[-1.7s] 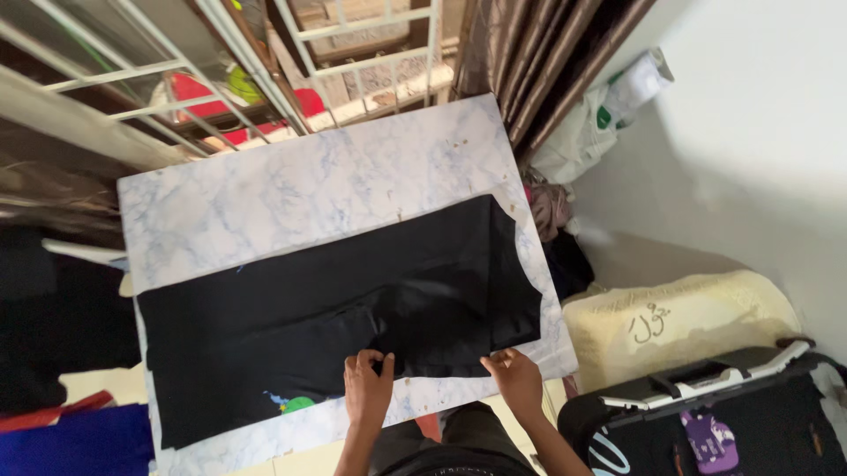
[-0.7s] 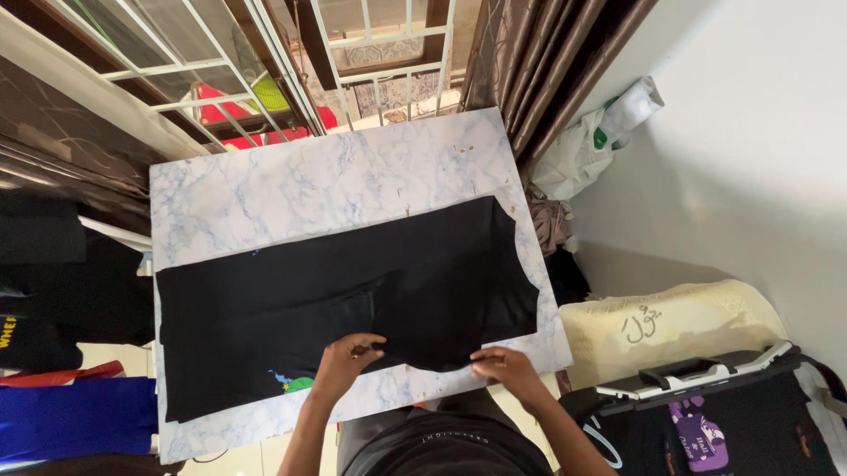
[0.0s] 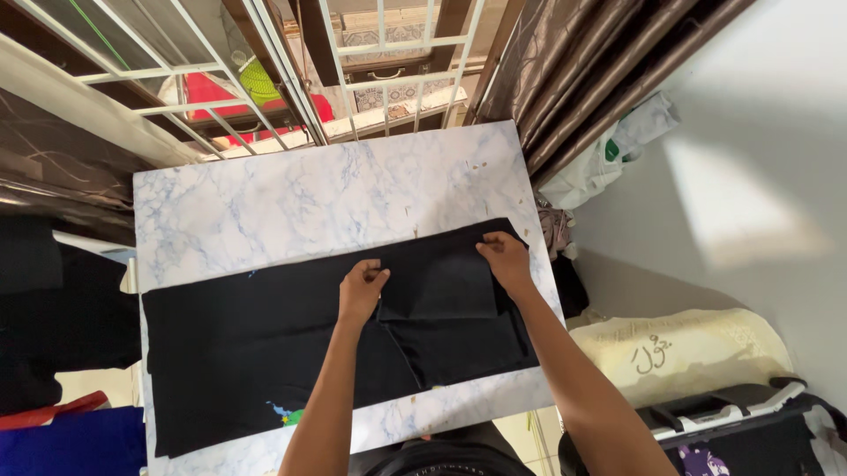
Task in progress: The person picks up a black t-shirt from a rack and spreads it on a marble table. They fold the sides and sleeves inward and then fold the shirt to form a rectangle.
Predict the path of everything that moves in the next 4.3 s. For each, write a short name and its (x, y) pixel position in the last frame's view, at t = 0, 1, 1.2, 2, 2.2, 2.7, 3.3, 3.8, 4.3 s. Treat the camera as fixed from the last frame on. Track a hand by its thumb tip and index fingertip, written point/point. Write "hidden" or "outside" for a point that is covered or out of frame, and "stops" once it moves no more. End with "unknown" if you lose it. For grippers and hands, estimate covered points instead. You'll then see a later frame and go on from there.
black printed t-shirt: (347, 333) (351, 345) (354, 339) (349, 336) (347, 333) (346, 333) (347, 344) (364, 338) (362, 343)
left hand: (387, 272)/(378, 265) (390, 313)/(377, 296) (421, 306)/(410, 274) (427, 321)/(400, 265) (430, 320)/(398, 265) (429, 317)/(398, 263) (426, 322)/(396, 267) (343, 394)/(298, 374) (339, 406)/(287, 387)
right hand: (479, 246)/(486, 238) (485, 314)/(496, 308) (439, 325)/(448, 294) (409, 294)/(412, 260) (448, 272)/(462, 240) (451, 263)/(455, 233) (461, 316)/(466, 284) (458, 367)/(472, 320) (458, 374)/(472, 327)

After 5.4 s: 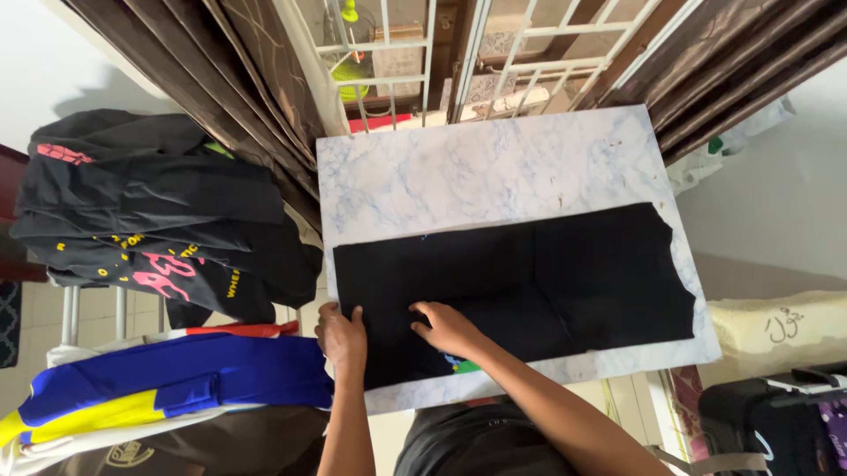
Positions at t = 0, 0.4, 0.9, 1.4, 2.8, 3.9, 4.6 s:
black printed t-shirt: (513, 294) (512, 292) (515, 290) (516, 290) (560, 283) (561, 284) (564, 272)
left hand: (360, 309)/(332, 307) (363, 306)/(346, 305) (363, 306)/(355, 303) (375, 301)/(363, 297) (530, 284)/(514, 266) (433, 230)/(432, 226) (442, 230)/(434, 221)
right hand: (412, 325)/(413, 307) (374, 312)/(375, 298) (374, 310)/(372, 291) (383, 307)/(377, 287) (525, 335)/(527, 316) (540, 295)/(547, 305) (511, 214)/(516, 208)

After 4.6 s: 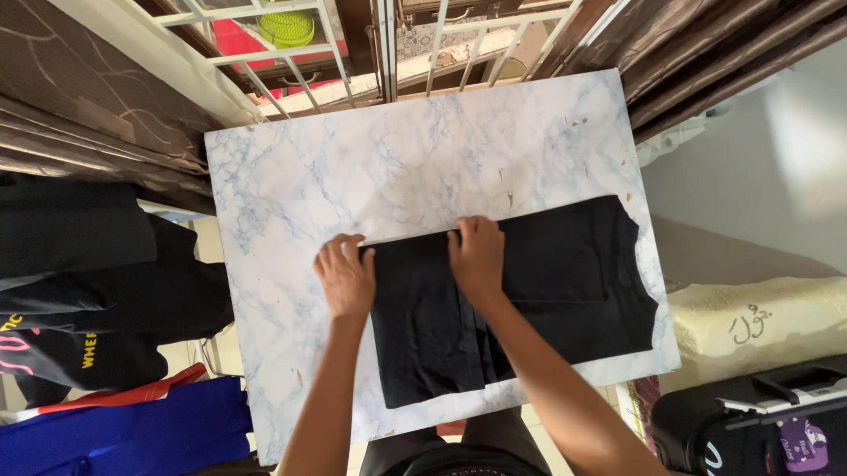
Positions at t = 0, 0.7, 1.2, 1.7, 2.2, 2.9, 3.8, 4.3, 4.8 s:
black printed t-shirt: (510, 300) (508, 301) (503, 303) (516, 315) (513, 313) (493, 315) (469, 333) (465, 336) (460, 329)
left hand: (372, 253)/(363, 242) (400, 293)/(380, 266) (429, 352)/(393, 318) (456, 362)/(433, 333) (445, 336)/(420, 311) (367, 332)/(353, 336) (347, 351)/(331, 283) (347, 353)/(330, 284) (384, 385)/(362, 352)
right hand: (449, 235)/(454, 227) (444, 294)/(453, 258) (461, 369)/(461, 326) (484, 394)/(484, 354) (548, 344)/(558, 306) (524, 360)/(537, 312) (344, 337)/(348, 297) (402, 310)/(419, 268) (397, 408)/(405, 363)

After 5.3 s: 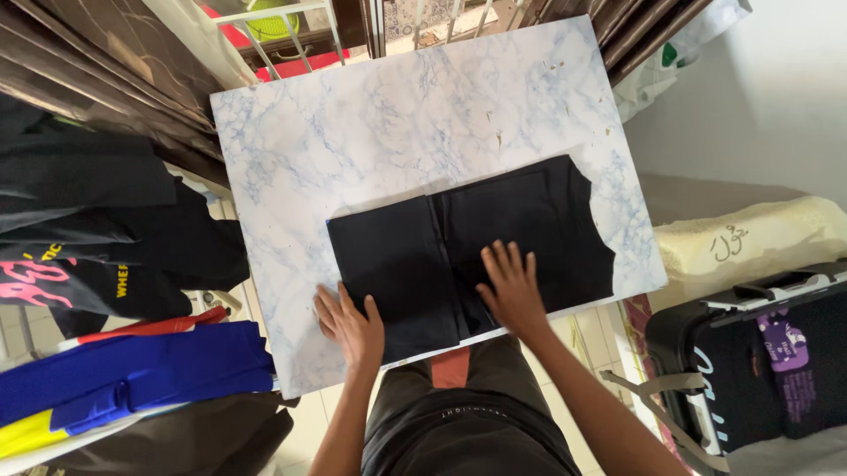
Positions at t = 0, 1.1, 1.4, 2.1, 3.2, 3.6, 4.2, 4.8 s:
black printed t-shirt: (471, 259) (466, 266) (467, 266) (479, 265) (531, 251) (517, 248) (530, 245) (526, 244)
left hand: (369, 296)/(338, 282) (341, 290)/(327, 290) (346, 287)/(332, 287) (377, 279)/(359, 278) (551, 242)/(525, 228) (514, 192)/(509, 175) (540, 170)/(534, 161) (545, 171)/(540, 163)
right hand: (478, 286)/(488, 249) (441, 307)/(432, 272) (423, 294)/(427, 264) (434, 283)/(437, 265) (573, 215)/(529, 216) (567, 269)/(561, 273) (574, 303)/(577, 303) (591, 298)/(589, 298)

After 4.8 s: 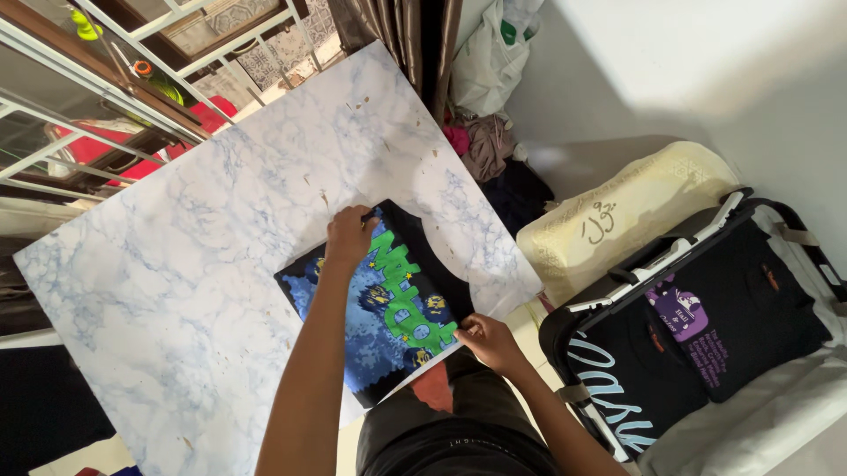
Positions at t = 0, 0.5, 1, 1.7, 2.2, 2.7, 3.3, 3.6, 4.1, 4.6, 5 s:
black printed t-shirt: (376, 299) (377, 299) (376, 294) (375, 302) (308, 268) (231, 268) (275, 336) (275, 329) (275, 333) (271, 329) (272, 327)
left hand: (376, 218)/(370, 210) (377, 215)/(372, 206) (377, 208)/(372, 201) (387, 220)/(374, 216) (209, 240)/(207, 223) (171, 335)/(159, 322) (213, 436)/(223, 418) (230, 351)/(214, 331) (246, 298)/(223, 272) (236, 298)/(188, 288) (232, 299)/(185, 288)
right hand: (457, 334)/(462, 330) (462, 331)/(468, 331) (467, 322)/(469, 324) (449, 332)/(464, 330) (399, 271)/(405, 256) (328, 270)/(310, 254) (375, 337)/(361, 329) (325, 307)/(324, 283) (245, 299)/(234, 270) (259, 299)/(251, 260) (289, 277)/(284, 238)

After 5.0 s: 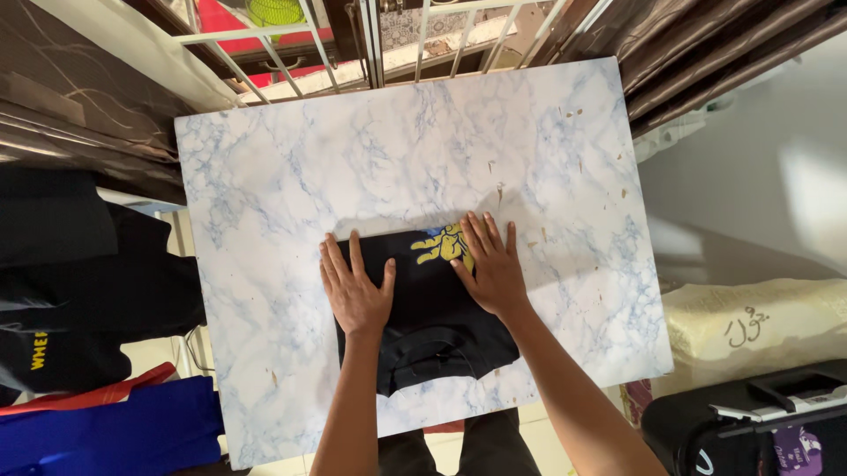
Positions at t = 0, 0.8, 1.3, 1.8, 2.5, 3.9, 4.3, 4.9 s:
black printed t-shirt: (422, 304) (417, 304) (419, 310) (421, 343) (427, 340) (492, 298) (484, 298) (482, 296)
left hand: (391, 260)/(350, 231) (388, 320)/(357, 292) (393, 324)/(360, 297) (351, 380)/(330, 353) (448, 407)/(440, 374) (479, 353)/(459, 319) (474, 346)/(452, 313) (458, 293)/(436, 265)
right hand: (454, 260)/(465, 220) (450, 326)/(457, 287) (450, 329)/(458, 290) (448, 345)/(458, 315) (441, 319)/(391, 314) (477, 349)/(476, 312) (541, 310)/(565, 275) (529, 280)/(547, 242)

